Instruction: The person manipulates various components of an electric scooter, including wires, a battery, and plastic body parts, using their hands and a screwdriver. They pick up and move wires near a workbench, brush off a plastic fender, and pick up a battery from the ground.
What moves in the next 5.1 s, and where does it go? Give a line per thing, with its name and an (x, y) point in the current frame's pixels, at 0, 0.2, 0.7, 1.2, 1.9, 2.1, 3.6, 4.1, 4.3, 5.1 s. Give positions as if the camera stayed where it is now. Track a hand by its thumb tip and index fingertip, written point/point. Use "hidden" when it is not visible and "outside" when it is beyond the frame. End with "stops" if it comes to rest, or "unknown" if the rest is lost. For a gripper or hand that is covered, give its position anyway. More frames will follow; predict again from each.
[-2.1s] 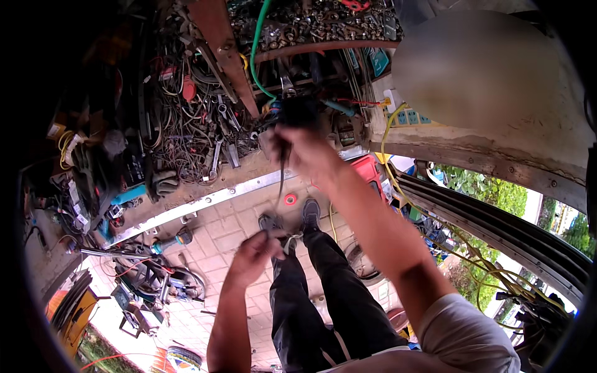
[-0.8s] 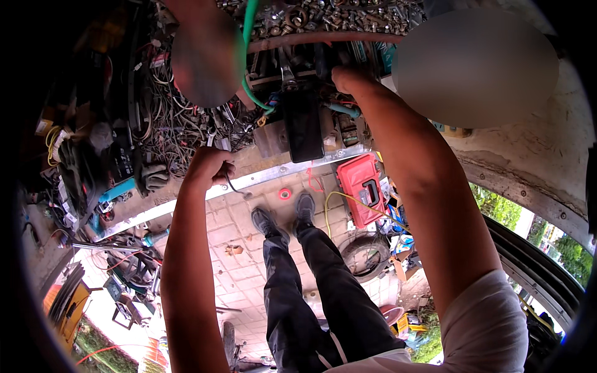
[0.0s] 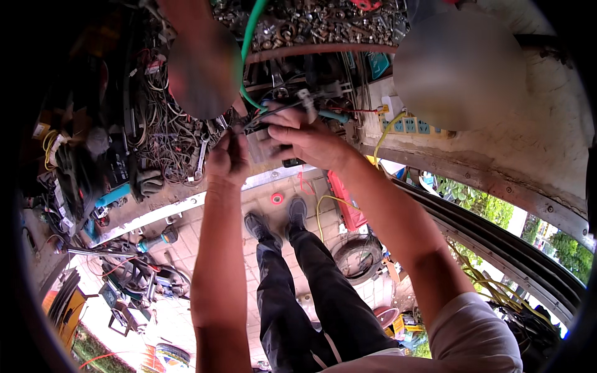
thin black cable: (261, 116) (278, 101) hidden hidden hidden hidden hidden hidden hidden hidden
red tape roll: (277, 199) (277, 199) (277, 199) (277, 199) (272, 214) (254, 254) hidden hidden hidden hidden
teal angle grinder: (157, 240) (157, 240) (157, 240) (157, 240) (157, 240) (157, 240) (157, 240) (157, 240) (153, 235) (80, 242)
left hand: (224, 132)/(230, 126) (258, 119)/(260, 114) (254, 115)/(244, 116) (218, 171)/(214, 162) (289, 271)/(290, 266) (288, 285)/(287, 279) (161, 332)/(166, 329) (176, 278)/(180, 273) (177, 273)/(182, 268) unknown
right hand: (275, 128)/(266, 111) (307, 77)/(303, 78) (315, 78)/(312, 80) (296, 150)/(299, 150) (277, 228)/(276, 216) (260, 261)/(265, 248) unknown

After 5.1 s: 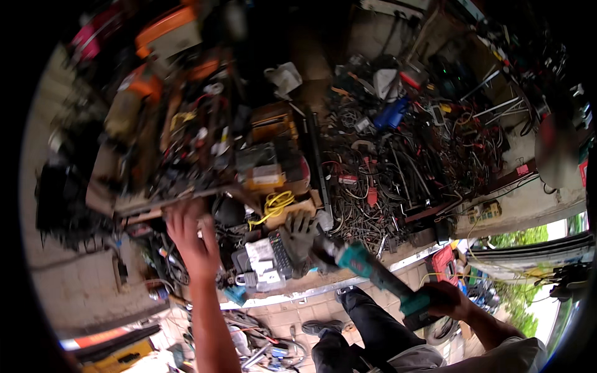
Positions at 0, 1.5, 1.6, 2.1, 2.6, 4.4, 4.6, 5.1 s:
chrome floor pump with wooden handle: (231, 308) (231, 308) (231, 308) (231, 308) (225, 295) (267, 255) (270, 239) (238, 185)
left hand: (214, 218)/(206, 202) (249, 149)/(230, 137) (248, 149)/(229, 137) (225, 299)/(221, 296) (214, 312)/(213, 309) (233, 338)/(248, 326) (233, 306)/(246, 294) (212, 218)/(224, 206)
right hand: (432, 312)/(430, 287) (265, 124)/(264, 120) (284, 137)/(281, 134) (336, 284)/(335, 279) (192, 290)/(189, 278) (214, 252)/(218, 253) (219, 224)/(221, 225) (203, 189)/(206, 188)

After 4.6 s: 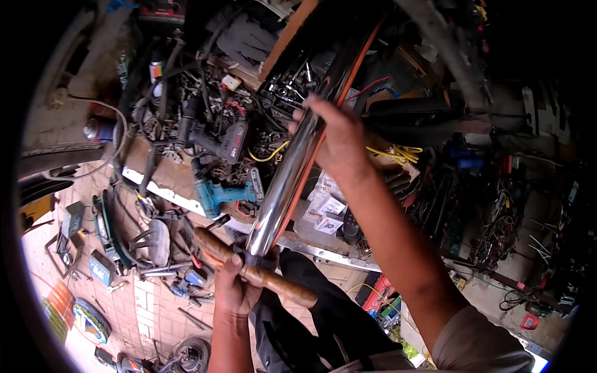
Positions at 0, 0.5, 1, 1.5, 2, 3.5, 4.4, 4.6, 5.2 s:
chrome floor pump with wooden handle: (298, 159) (327, 60) (338, 29) hidden hidden hidden hidden hidden hidden
black cordless drill: (210, 135) (210, 135) (210, 135) (210, 135) (210, 135) (187, 161) hidden hidden hidden
short black hose with yellow-banded end: hidden hidden hidden hidden (130, 174) (162, 98) (237, 97) (258, 76) (257, 90)
left hand: (233, 256)/(252, 234) (294, 75)/(320, 77) (335, 11)/(360, 10) (330, 16)/(327, 28) (191, 295)/(199, 297) (167, 151)/(168, 152) (222, 169)/(211, 135) (207, 170)/(196, 156) (217, 195)/(205, 194)
right hand: (315, 96)/(311, 100) (343, 31)/(337, 33) (318, 190)/(331, 146) (320, 293)/(322, 269) (331, 277)/(328, 261) (199, 214)/(210, 181) (236, 24)/(226, 31) outside (224, 196)/(224, 181)

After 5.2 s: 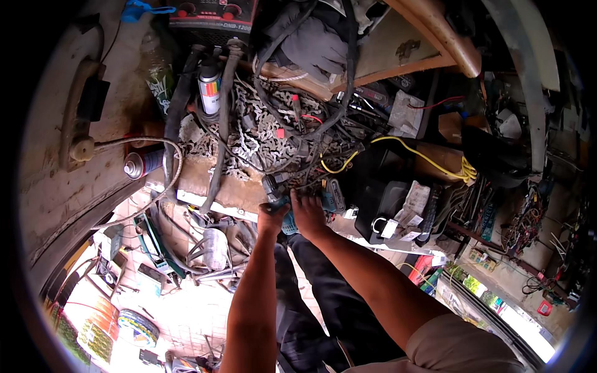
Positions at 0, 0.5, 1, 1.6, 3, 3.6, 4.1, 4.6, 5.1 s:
teal impact wrench: (297, 205) (365, 232) hidden hidden hidden hidden hidden hidden hidden
small red wire connector: (322, 215) (322, 215) (322, 215) (311, 222) hidden hidden hidden hidden hidden
left hand: (288, 206)/(272, 205) (259, 178)/(271, 179) (291, 180)/(276, 159) (307, 250)/(304, 225) (280, 371)/(281, 366) (172, 372)/(172, 364) outside/(146, 367) (184, 367)/(185, 360) (211, 368)/(208, 364)
right hand: (297, 208)/(295, 194) (349, 257)/(340, 238) (422, 59)/(429, 51) (337, 212)/(327, 212) (302, 209)/(300, 203) (191, 335)/(190, 325) outside outside (289, 343)/(291, 334)

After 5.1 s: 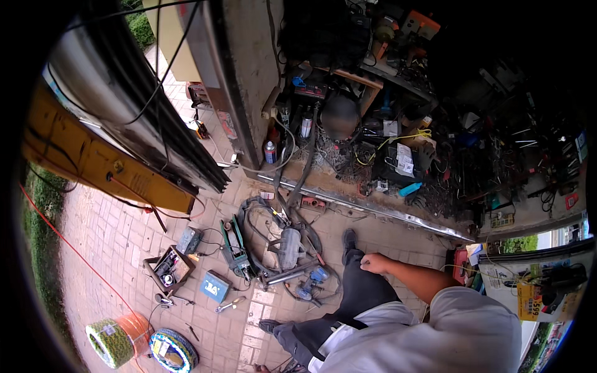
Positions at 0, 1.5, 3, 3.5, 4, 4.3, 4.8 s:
thick grey sheathed cable: (303, 177) (319, 174) (332, 203) (321, 197) (359, 174) (345, 201) (345, 219)
left hand: (266, 362)/(262, 363) (325, 190)/(318, 195) (319, 267)/(314, 264) (295, 288)/(283, 292) (372, 208)/(359, 210) (346, 242)/(328, 234) (323, 307)/(320, 313)
right hand: (361, 265)/(362, 262) (315, 210)/(312, 205) (350, 153)/(355, 161) (349, 140)/(350, 142) (358, 226)/(343, 225) (370, 196)/(382, 207) (357, 134)/(368, 148)

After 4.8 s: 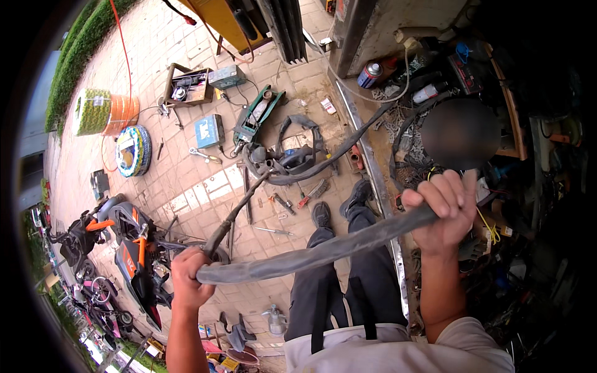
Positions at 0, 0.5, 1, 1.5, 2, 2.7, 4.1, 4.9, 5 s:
thick grey sheathed cable: (317, 255) (308, 213) (329, 238) (321, 224) (342, 159) (338, 152) (352, 190) (375, 149) (383, 150)
blue and grey impact wrench: (292, 158) (292, 158) (281, 144) (293, 159) (435, 205) hidden hidden hidden hidden
metal-handled hammer: (269, 170) (269, 170) (269, 170) (269, 170) hidden hidden (274, 190) (353, 265) (362, 276)
left hand: (218, 267)/(210, 268) (286, 267)/(279, 273) (315, 274)/(307, 276) (304, 270)/(296, 277) (278, 240)/(272, 244) (317, 228)/(305, 236) (298, 205)/(296, 206) (329, 307)/(330, 298) (331, 308)/(336, 295)
right hand: (471, 168)/(463, 202) (352, 178)/(365, 195) (287, 147)/(285, 143) (298, 158)/(295, 151) (438, 192)/(437, 195) (511, 161)/(510, 161) (344, 232)/(344, 231) (359, 253)/(354, 257) (375, 264)/(369, 266)

